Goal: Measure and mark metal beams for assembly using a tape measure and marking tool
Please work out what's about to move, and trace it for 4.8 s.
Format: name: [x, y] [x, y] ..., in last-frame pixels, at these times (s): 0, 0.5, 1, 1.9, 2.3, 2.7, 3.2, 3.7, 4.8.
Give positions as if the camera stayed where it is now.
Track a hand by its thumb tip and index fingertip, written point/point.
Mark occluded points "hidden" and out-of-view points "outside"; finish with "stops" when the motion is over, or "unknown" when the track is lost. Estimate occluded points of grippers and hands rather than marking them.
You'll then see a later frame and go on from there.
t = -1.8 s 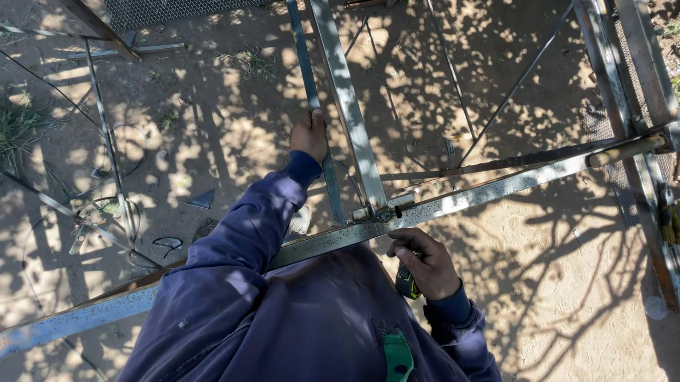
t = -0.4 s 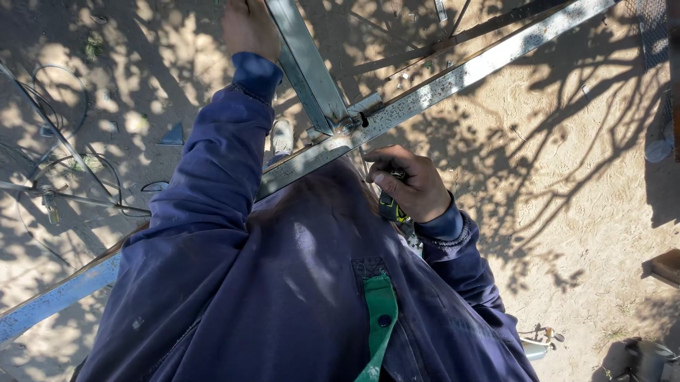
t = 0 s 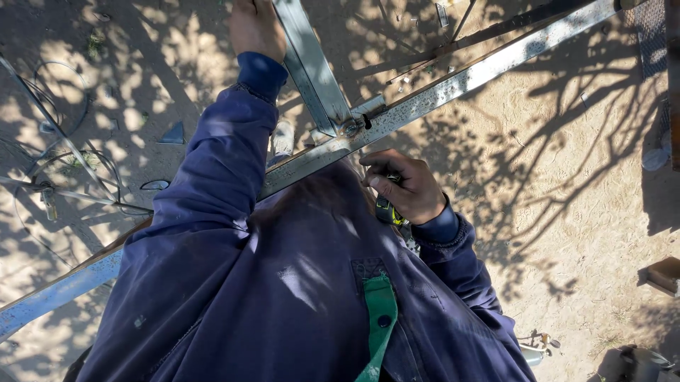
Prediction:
flat steel bar: [292, 55] [291, 48] outside [263, 10] outside outside outside stops
black and yellow tape measure: [390, 210] [379, 210] [381, 209] [393, 204] [401, 212] [413, 220] [411, 239] [380, 222] [346, 218]
left hand: outside/[257, 20] outside outside [266, 6]/[273, 20] outside outside [306, 14]/[292, 10] [335, 141]/[340, 125] outside
right hand: [370, 178]/[363, 163] [361, 180]/[354, 163] [363, 178]/[356, 164] [375, 173]/[367, 158] [381, 182]/[375, 167] [396, 192]/[387, 173] [391, 214]/[403, 154] [373, 199]/[378, 173] [360, 191]/[358, 195]

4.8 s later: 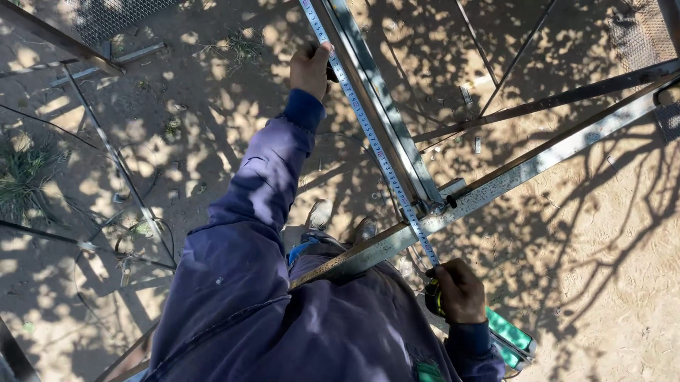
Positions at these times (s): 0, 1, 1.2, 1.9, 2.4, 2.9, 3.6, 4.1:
black and yellow tape measure: [436, 297] [422, 280] [421, 277] [430, 267] stops
left hand: [327, 42]/[328, 57] [311, 11]/[314, 19] [316, 20]/[316, 35] [386, 137]/[374, 149] [387, 136]/[372, 151] [381, 138]/[367, 149] stops
right hand: [440, 269]/[437, 272] [428, 253]/[424, 259] [426, 249]/[423, 256] [434, 242]/[436, 249] stops

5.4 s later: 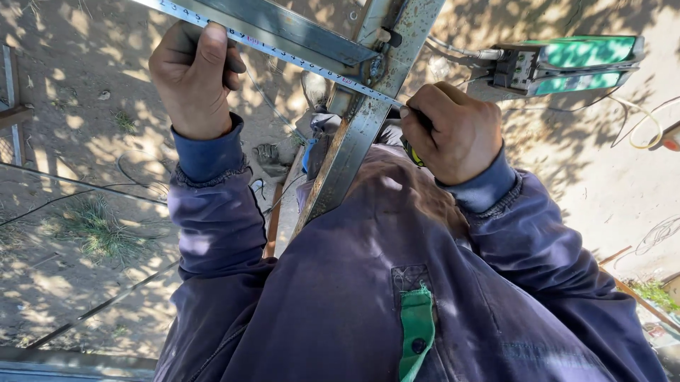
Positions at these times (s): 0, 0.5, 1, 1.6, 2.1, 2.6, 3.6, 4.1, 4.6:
flat steel bar: [271, 18] [271, 18] [271, 18] [271, 18] outside outside [203, 316] outside outside
black and yellow tape measure: [416, 153] [417, 154] [421, 158] [472, 145] [440, 50] outside [425, 229] [472, 365] outside
left hand: [213, 29]/[225, 53] [214, 39]/[228, 53] [213, 41]/[224, 55] [289, 76]/[281, 74] outside outside [274, 299]/[280, 286] outside outside
right hand: [409, 112]/[416, 116] [410, 114]/[415, 115] [409, 119]/[416, 122] [437, 122]/[422, 109] [389, 22]/[375, 1] [292, 8]/outside [379, 255]/[372, 254] [461, 376]/[459, 371] outside

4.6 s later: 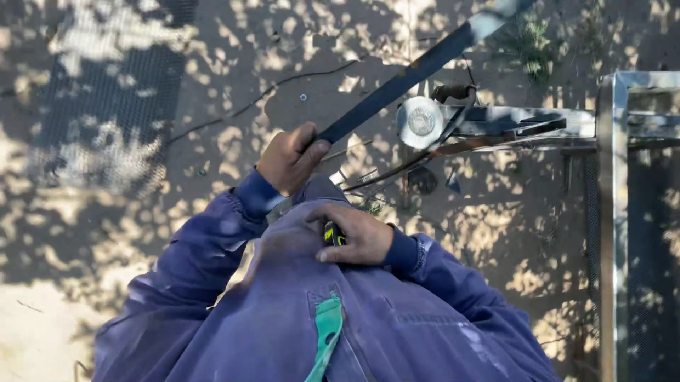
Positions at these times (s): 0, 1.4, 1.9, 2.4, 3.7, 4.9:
flat steel bar: [425, 67] outside outside [677, 114] [653, 110] [653, 110]
black and yellow tape measure: [335, 235] outside [640, 20] hidden hidden hidden
left hand: [329, 145]/[317, 150] outside outside outside outside outside
right hand: [317, 255]/[310, 216] outside [660, 20]/[645, 28] [640, 66]/[637, 89] outside outside

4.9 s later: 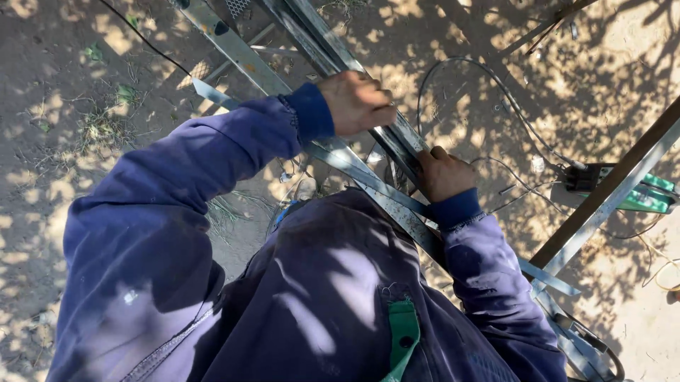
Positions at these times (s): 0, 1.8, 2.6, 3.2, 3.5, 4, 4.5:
flat steel bar: [377, 186] [398, 182] [383, 176] [426, 211] stops
black and yellow tape measure: hidden [544, 349] [484, 301] [467, 293] [477, 287] [481, 286] [552, 312]
long pointed metal scriber: hidden hidden hidden [320, 214] [289, 191] [288, 196] hidden
left hand: [383, 109]/[382, 112] [426, 211]/[425, 200] [403, 220]/[398, 226] [336, 169]/[339, 181] [290, 132]/[294, 150] [291, 138]/[296, 156] unknown
right hand: [418, 169]/[426, 166] [545, 317]/[539, 319] [472, 262]/[471, 263] [452, 259]/[453, 265] [469, 255]/[470, 257] [476, 251]/[479, 251] [544, 288]/[546, 283]

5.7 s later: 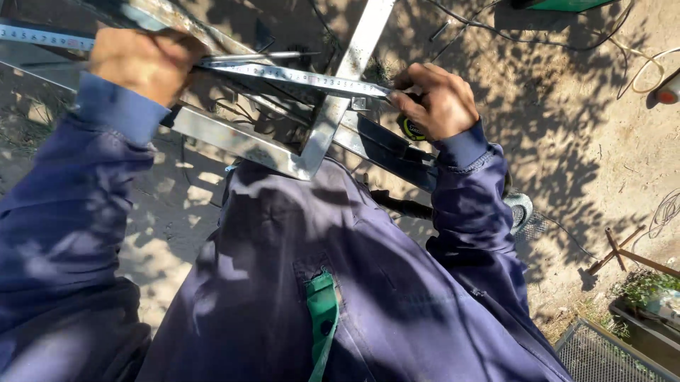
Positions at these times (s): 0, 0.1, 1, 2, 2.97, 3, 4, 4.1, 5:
black and yellow tape measure: [414, 126] [410, 124] [407, 118] [393, 141] [426, 108] [426, 108] [409, 114] stops
long pointed metal scriber: [218, 58] [201, 52] [225, 174] [117, 200] [126, 205] [126, 205] [242, 209] [266, 201] [318, 196]
left hand: [202, 79]/[204, 51] [170, 66]/[177, 43] [215, 122]/[257, 81] [155, 165]/[166, 135] [166, 167]/[179, 138] [166, 167]/[180, 138] [318, 173]/[319, 155] [335, 165]/[328, 149] [360, 141]/[354, 139]
right hand: [390, 94]/[400, 93] [392, 93]/[402, 93] [382, 86]/[381, 83] [398, 87]/[393, 87] [407, 80]/[405, 83] [407, 79]/[405, 83] [390, 86]/[374, 79] [393, 86]/[371, 74] [394, 90]/[364, 76]

